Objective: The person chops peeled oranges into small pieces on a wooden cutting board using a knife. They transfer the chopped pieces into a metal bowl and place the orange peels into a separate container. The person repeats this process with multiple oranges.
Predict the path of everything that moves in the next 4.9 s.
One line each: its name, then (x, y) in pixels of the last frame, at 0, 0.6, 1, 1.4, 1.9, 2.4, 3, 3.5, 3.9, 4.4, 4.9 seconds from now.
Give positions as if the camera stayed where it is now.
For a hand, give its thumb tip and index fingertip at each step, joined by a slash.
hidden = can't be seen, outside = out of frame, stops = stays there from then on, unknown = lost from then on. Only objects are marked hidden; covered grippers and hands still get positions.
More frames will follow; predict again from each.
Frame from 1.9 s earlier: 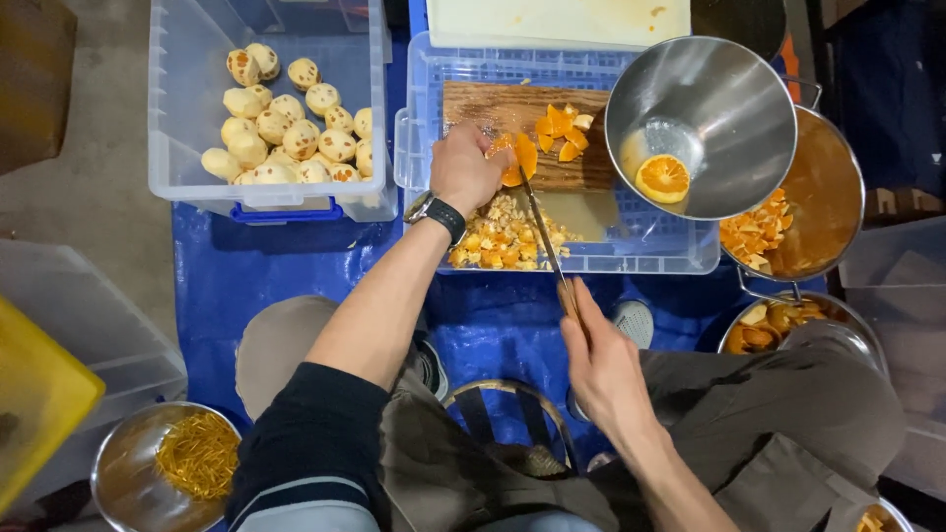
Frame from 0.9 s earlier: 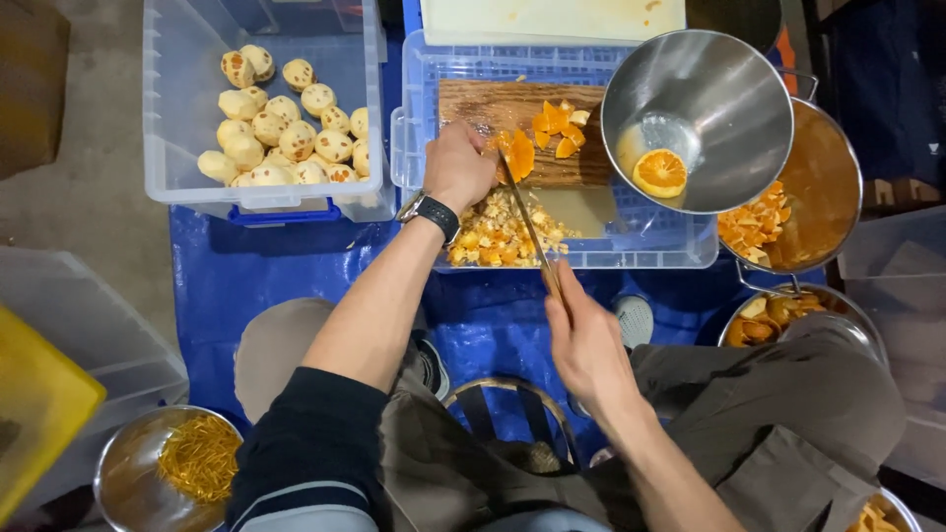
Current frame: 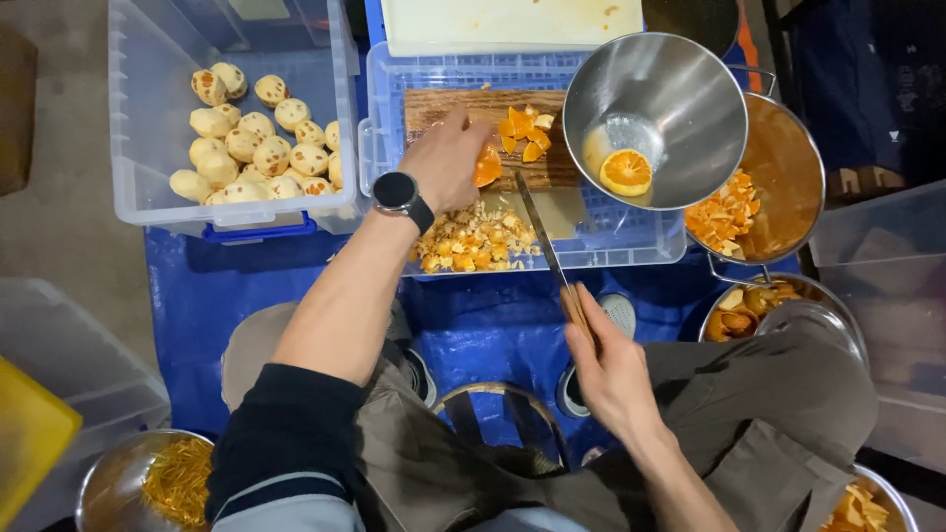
wooden-handled knife: (557, 269) (534, 217) (512, 204) (520, 227) (514, 226) (489, 188) (556, 208) (551, 198) (556, 197) (533, 217) (524, 203)
chopped orange pieces: (492, 160) (489, 154) (491, 154) (495, 151) (499, 149) (501, 148) (504, 146) (516, 136) (526, 132) (511, 124) (495, 116)
left hand: (467, 188)/(485, 144) (485, 184)/(477, 148) (481, 181)/(477, 153) (486, 179)/(477, 155) (482, 183)/(466, 155) (478, 178)/(464, 162) (480, 180)/(464, 138) (512, 135)/(508, 95) (539, 123)/(528, 103) (520, 123)/(523, 116) (509, 102)/(514, 93)
right hand: (570, 331)/(578, 288) (541, 273)/(551, 234) (515, 253)/(524, 217) (532, 283)/(538, 245) (532, 280)/(536, 236) (502, 238)/(503, 199) (570, 279)/(579, 235) (550, 252)/(565, 209) (562, 249)/(569, 215) (535, 256)/(539, 223) (533, 244)/(536, 210)

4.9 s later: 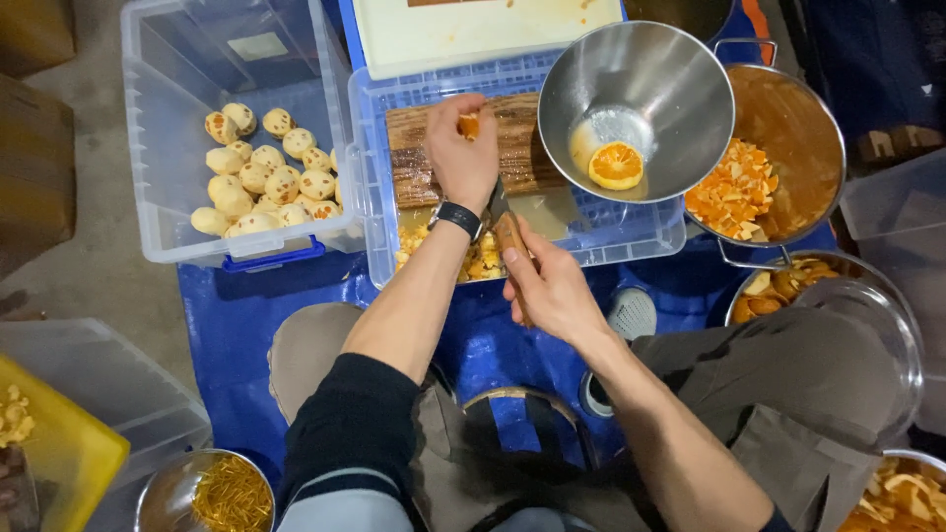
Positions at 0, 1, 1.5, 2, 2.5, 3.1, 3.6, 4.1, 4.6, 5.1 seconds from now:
wooden-handled knife: (500, 210) (849, 194) (839, 183) (839, 179) (884, 154) (657, 204) (572, 228) (579, 231) (572, 244) (578, 235)
chopped orange pieces: (469, 126) (781, 156) hidden hidden hidden hidden hidden hidden hidden hidden
peeled orange half: (616, 166) (616, 166) (625, 170) (652, 184) (651, 154) (517, 171) (467, 185) (472, 185) (471, 192) (421, 145)
left hand: (482, 111)/(484, 101) (814, 83)/(813, 72) (620, 153)/(613, 156) (669, 175)/(636, 178) (644, 143)/(642, 127) (504, 152)/(508, 140) (458, 174)/(459, 158) (468, 180)/(468, 163) (464, 183)/(464, 166) (407, 141)/(408, 119)
right hand: (510, 251)/(515, 215) (869, 225)/(859, 204) (854, 224)/(855, 207) (853, 225)/(852, 209) (879, 210)/(880, 196) (694, 245)/(684, 222) (615, 263)/(609, 251) (620, 266)/(615, 255) (620, 280)/(613, 265) (612, 274)/(611, 246)

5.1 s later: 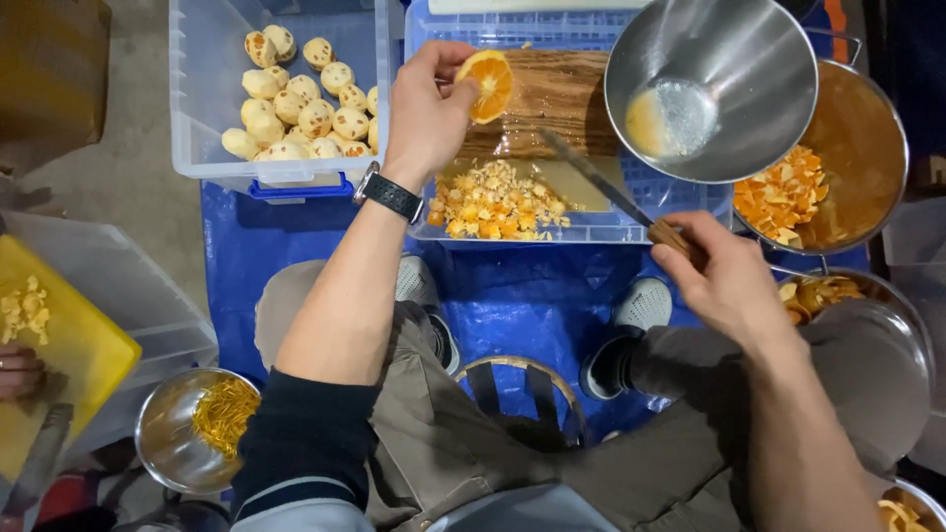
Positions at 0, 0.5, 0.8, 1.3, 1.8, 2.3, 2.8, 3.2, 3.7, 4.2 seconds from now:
wooden-handled knife: (628, 207) (623, 196) (608, 218) (628, 191) (618, 180) (598, 150) (581, 174) (569, 191) (539, 191) (544, 161)
peeled orange half: (485, 86) (482, 83) (481, 78) (482, 78) (491, 92) (482, 84) (470, 85) (481, 98) (468, 82) (464, 84)
left hand: (469, 80)/(474, 56) (467, 75)/(475, 53) (466, 69)/(474, 48) (466, 69)/(475, 51) (475, 85)/(493, 67) (466, 80)/(481, 58) (455, 80)/(468, 58) (471, 93)/(482, 72) (457, 79)/(467, 56) (453, 79)/(462, 53)
right hand: (658, 251)/(661, 223) (649, 238)/(657, 216) (635, 266)/(647, 236) (644, 235)/(657, 212) (625, 219)/(630, 192) (615, 207)/(618, 178) (619, 224)/(619, 184) (612, 233)/(608, 198) (588, 231)/(579, 198) (586, 201)/(577, 163)

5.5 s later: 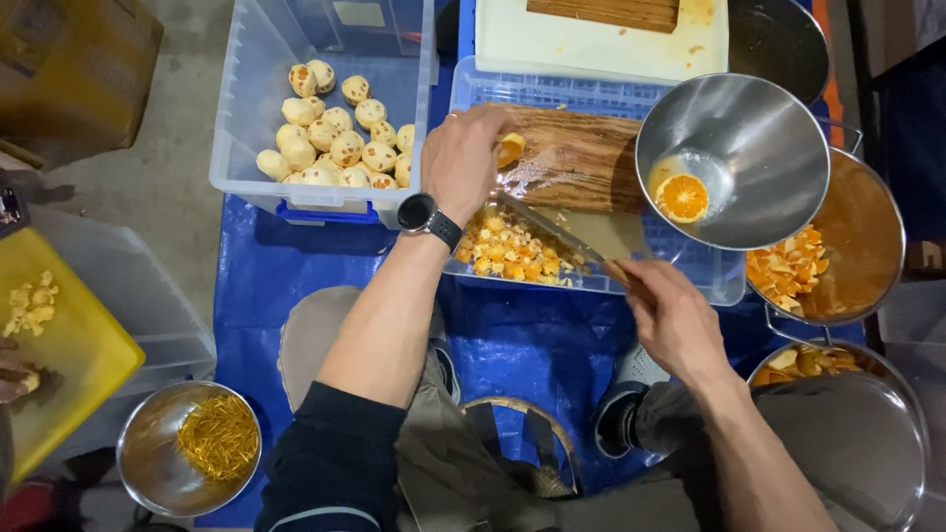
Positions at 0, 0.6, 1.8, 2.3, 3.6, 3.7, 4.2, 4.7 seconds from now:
wooden-handled knife: (579, 247) (610, 247) (568, 224) (573, 235) (595, 235) (592, 229) (583, 230) (578, 230)
peeled orange half: (508, 149) (509, 153) (503, 125) (503, 124) (539, 172) stops
left hand: (499, 144)/(506, 129) (502, 164)/(506, 145) (494, 130)/(504, 111) (498, 129)/(504, 113) (545, 180)/(528, 150) (543, 189)/(525, 146) (532, 195)/(533, 168) (533, 188)/(532, 176)
right hand: (633, 294)/(621, 262) (651, 297)/(639, 262) (609, 262)/(597, 233) (615, 276)/(603, 249) (610, 291)/(617, 262) (606, 286)/(613, 256) (601, 285)/(603, 255) (590, 288)/(593, 258)

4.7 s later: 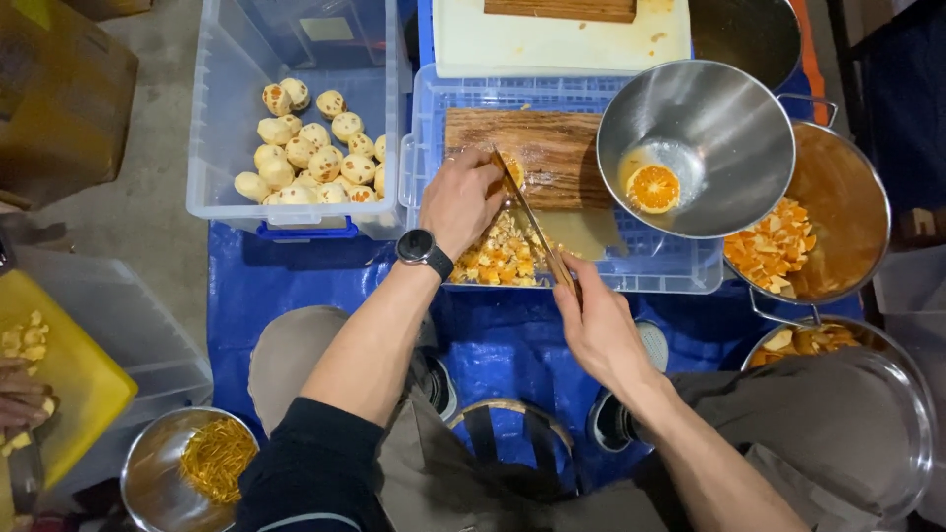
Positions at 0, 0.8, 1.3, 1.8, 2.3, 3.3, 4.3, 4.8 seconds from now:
wooden-handled knife: (540, 232) (545, 265) (540, 231) (527, 248) (509, 221) (561, 239) (531, 242) (560, 234)
left hand: (500, 192)/(499, 179) (513, 188)/(501, 178) (511, 190)/(499, 175) (489, 198)/(482, 181) (492, 193)/(486, 180) (488, 201)/(480, 175) (487, 194)/(478, 148) (502, 195)/(487, 148)
right hand: (555, 290)/(558, 258) (565, 323)/(565, 293) (563, 289)/(567, 261) (546, 294)/(546, 265) (520, 269)/(522, 241) (583, 300)/(589, 268) (552, 296)/(555, 269) (580, 302)/(587, 271)

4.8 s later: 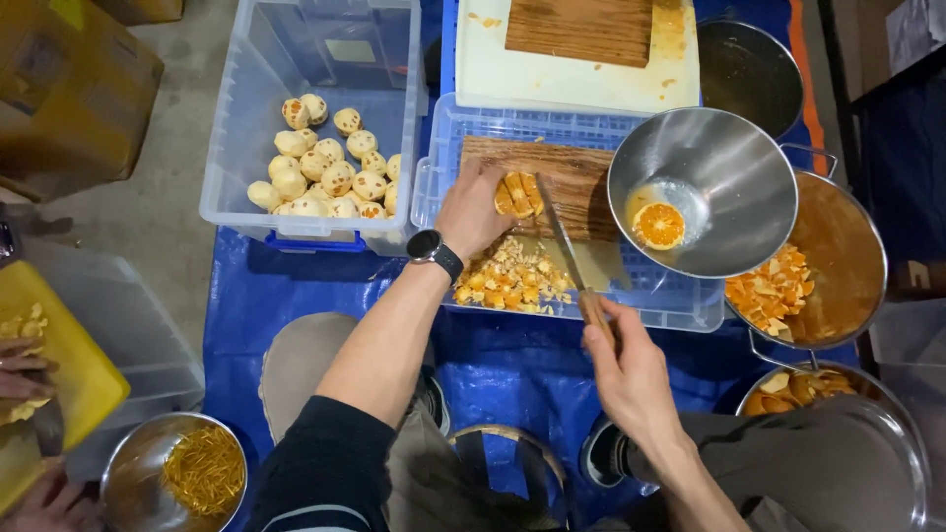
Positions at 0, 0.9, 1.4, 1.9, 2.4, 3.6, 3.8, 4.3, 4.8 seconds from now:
wooden-handled knife: (572, 263) (570, 264) (560, 259) (546, 233) (553, 265) (561, 271) (549, 287) (589, 290) (581, 279)
peeled orange half: (517, 194) (525, 196) (526, 200) (528, 195) (529, 212) (518, 211) (525, 203) stops
left hand: (516, 221)/(504, 175) (527, 228)/(509, 184) (528, 226)/(521, 187) (529, 223)/(521, 192) (530, 224)/(523, 193) (530, 213)/(521, 192) (522, 232)/(520, 225) (494, 258)/(509, 246) (517, 225)/(518, 198)
right hand: (588, 331)/(596, 301) (580, 319)/(586, 297) (568, 317)/(575, 291) (551, 275)/(551, 253) (560, 315)/(565, 292) (583, 332)/(579, 305) (586, 348)/(569, 321) (621, 346)/(617, 321) (603, 340)/(607, 314)

